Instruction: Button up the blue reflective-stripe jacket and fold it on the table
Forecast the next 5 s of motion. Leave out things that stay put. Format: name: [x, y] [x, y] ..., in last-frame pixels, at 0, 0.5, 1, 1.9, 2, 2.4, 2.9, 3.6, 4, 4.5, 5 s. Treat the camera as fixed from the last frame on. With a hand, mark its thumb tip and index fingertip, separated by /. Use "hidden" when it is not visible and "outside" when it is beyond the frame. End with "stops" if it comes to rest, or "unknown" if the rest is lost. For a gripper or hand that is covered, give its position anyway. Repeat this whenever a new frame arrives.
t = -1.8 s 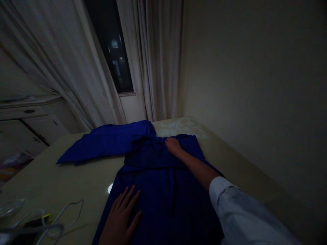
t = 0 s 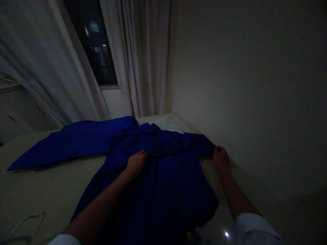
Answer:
blue reflective-stripe jacket: [152, 178] [148, 175] [149, 175] [152, 176] [153, 177] [153, 179] [153, 177] [153, 177] [152, 176] [151, 179] [149, 189]
left hand: [145, 155]/[147, 157] [97, 132]/[96, 131] [150, 144]/[152, 139] [144, 148]/[148, 140] [144, 148]/[148, 141] [145, 148]/[148, 140] [145, 148]/[150, 141] [146, 148]/[151, 141] [149, 147]/[152, 142] [151, 147]/[151, 141] [161, 182]/[158, 168]
right hand: [217, 147]/[217, 146] [212, 148]/[214, 147] [212, 146]/[214, 145] [148, 144]/[149, 141] [150, 143]/[150, 142] [151, 144]/[151, 142] [151, 141]/[151, 142] [152, 142]/[152, 142] [152, 151]/[151, 152] outside outside

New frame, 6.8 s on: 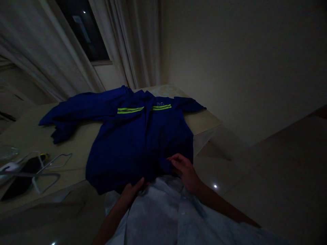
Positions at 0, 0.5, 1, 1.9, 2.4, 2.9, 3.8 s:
left hand: [146, 178]/[145, 183] [153, 173]/[151, 183] [154, 172]/[152, 187] [155, 174]/[153, 186] [159, 181]/[155, 192] [155, 174]/[154, 182] [154, 173]/[150, 187]
right hand: [171, 161]/[171, 162] [163, 174]/[164, 171] [163, 177]/[161, 178] [162, 178]/[160, 180] [164, 175]/[159, 176] [163, 181]/[161, 183] [162, 182]/[161, 185]

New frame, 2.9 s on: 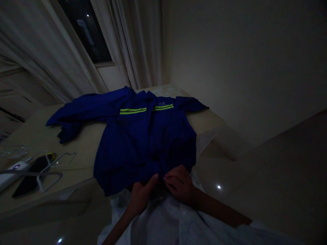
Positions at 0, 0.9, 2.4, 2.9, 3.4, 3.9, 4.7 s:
left hand: [158, 174]/[156, 182] [157, 172]/[152, 186] [157, 173]/[148, 189] [158, 180]/[155, 184] [159, 189]/[156, 187] [158, 186]/[154, 187] [158, 178]/[154, 192]
right hand: [166, 180]/[163, 182] [164, 181]/[163, 184] [163, 182]/[160, 180] [158, 185]/[157, 172] [159, 185]/[163, 184] [157, 182]/[158, 177] [157, 176]/[159, 172]

